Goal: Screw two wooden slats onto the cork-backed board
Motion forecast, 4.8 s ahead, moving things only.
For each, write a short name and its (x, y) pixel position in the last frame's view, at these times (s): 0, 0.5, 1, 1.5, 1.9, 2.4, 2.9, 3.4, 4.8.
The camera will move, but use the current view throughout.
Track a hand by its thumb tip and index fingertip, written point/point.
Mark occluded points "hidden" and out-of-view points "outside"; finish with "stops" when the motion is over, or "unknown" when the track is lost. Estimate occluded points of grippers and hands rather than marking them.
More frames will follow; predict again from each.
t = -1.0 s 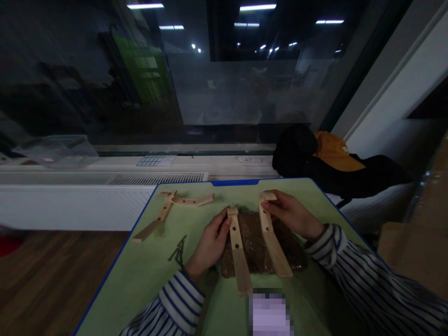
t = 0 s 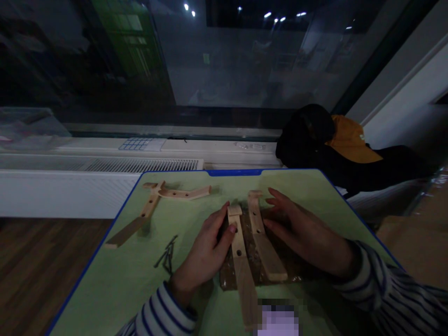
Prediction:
curved wooden slat with two holes: (260, 238) (259, 240) (259, 245) (262, 253) (260, 256) (259, 260) stops
right hand: (268, 225)/(265, 192) (263, 248)/(252, 213) (273, 271)/(256, 225) (285, 270)/(258, 259) (280, 291)/(257, 272) (281, 302)/(256, 275) (283, 303)/(257, 278) (285, 301)/(258, 277) (266, 274)/(252, 246)

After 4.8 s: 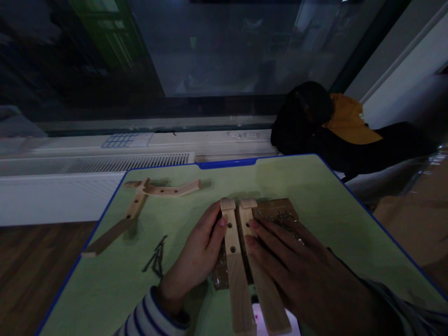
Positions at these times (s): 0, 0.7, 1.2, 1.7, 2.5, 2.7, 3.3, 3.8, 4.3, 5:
right hand: (262, 271)/(247, 241) (266, 268)/(248, 242) (266, 265)/(247, 241) (267, 266)/(248, 241) (269, 268)/(249, 243) (269, 267)/(250, 243) (264, 267)/(248, 243) (274, 271)/(253, 238) (257, 244)/(243, 229) (256, 244)/(242, 227)

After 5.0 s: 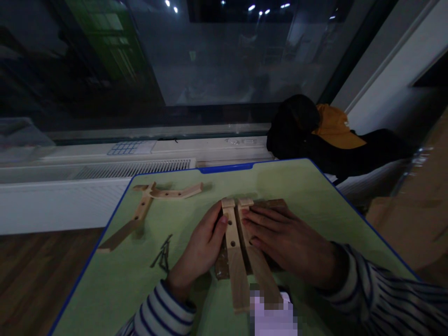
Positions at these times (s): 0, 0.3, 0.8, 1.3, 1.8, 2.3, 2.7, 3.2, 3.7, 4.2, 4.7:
small dark screw: hidden hidden hidden hidden hidden hidden (171, 228) (218, 222) (253, 200) (252, 194) (259, 201)
left hand: (227, 217)/(231, 201) (224, 216)/(223, 197) (219, 241)/(219, 217) (207, 244)/(209, 230) (158, 253)/(156, 242) unknown
right hand: (254, 239)/(241, 225) (274, 238)/(258, 217) (290, 263)/(277, 239) (296, 259)/(282, 235) (224, 251)/(222, 250) (202, 243)/(204, 231) (204, 234)/(207, 234) (230, 223)/(221, 220) (266, 197)/(253, 204) (267, 202)/(250, 193) (273, 204)/(261, 197)

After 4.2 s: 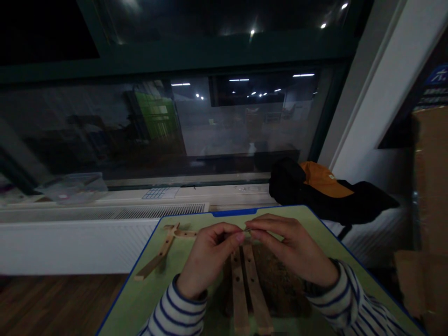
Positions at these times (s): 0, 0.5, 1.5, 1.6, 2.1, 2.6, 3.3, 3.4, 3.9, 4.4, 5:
small dark screw: (245, 231) (250, 236) (249, 239) (249, 240) (249, 242) (256, 249) (251, 258) stops
left hand: (244, 233)/(244, 238) (248, 241)/(249, 240) (245, 241)/(252, 241) (245, 241)/(252, 242) (243, 243)/(253, 242) (240, 263)/(246, 257) (242, 293)/(255, 273) stops
right hand: (253, 236)/(243, 229) (256, 237)/(249, 232) (257, 248)/(247, 244) (258, 247)/(247, 243) (257, 253)/(248, 248) (262, 250)/(257, 251) (255, 260)/(252, 263) stops

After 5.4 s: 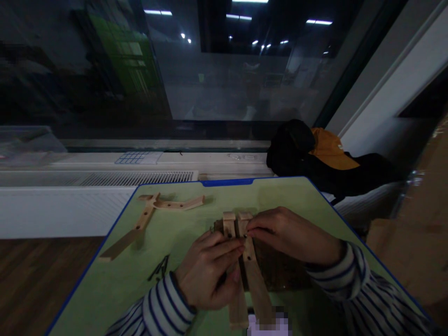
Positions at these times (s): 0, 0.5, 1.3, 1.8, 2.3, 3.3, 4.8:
right hand: (251, 234)/(246, 238) (251, 236)/(247, 243) (253, 236)/(247, 242) (251, 247)/(243, 245) (251, 240)/(251, 246) (254, 237)/(247, 239) (284, 315)/(263, 312)

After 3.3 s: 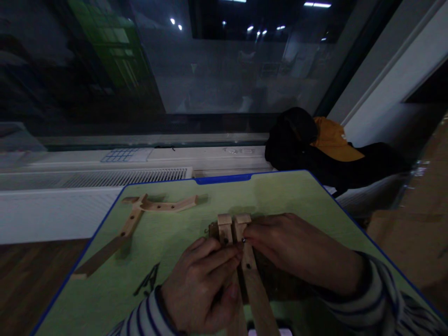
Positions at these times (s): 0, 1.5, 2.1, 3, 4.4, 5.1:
black-handled screwdriver: hidden (326, 275) (340, 286) (330, 265) (405, 283) (298, 200)
left hand: (235, 281)/(248, 262) (231, 279)/(246, 258) (230, 275)/(243, 256) (211, 263)/(221, 255) (221, 249)/(221, 243) (227, 259)/(236, 237)
right hand: (253, 241)/(245, 243) (290, 335)/(267, 332) (360, 310)/(336, 298) (329, 273)/(326, 259) (426, 276)/(398, 272) (304, 187)/(306, 190)

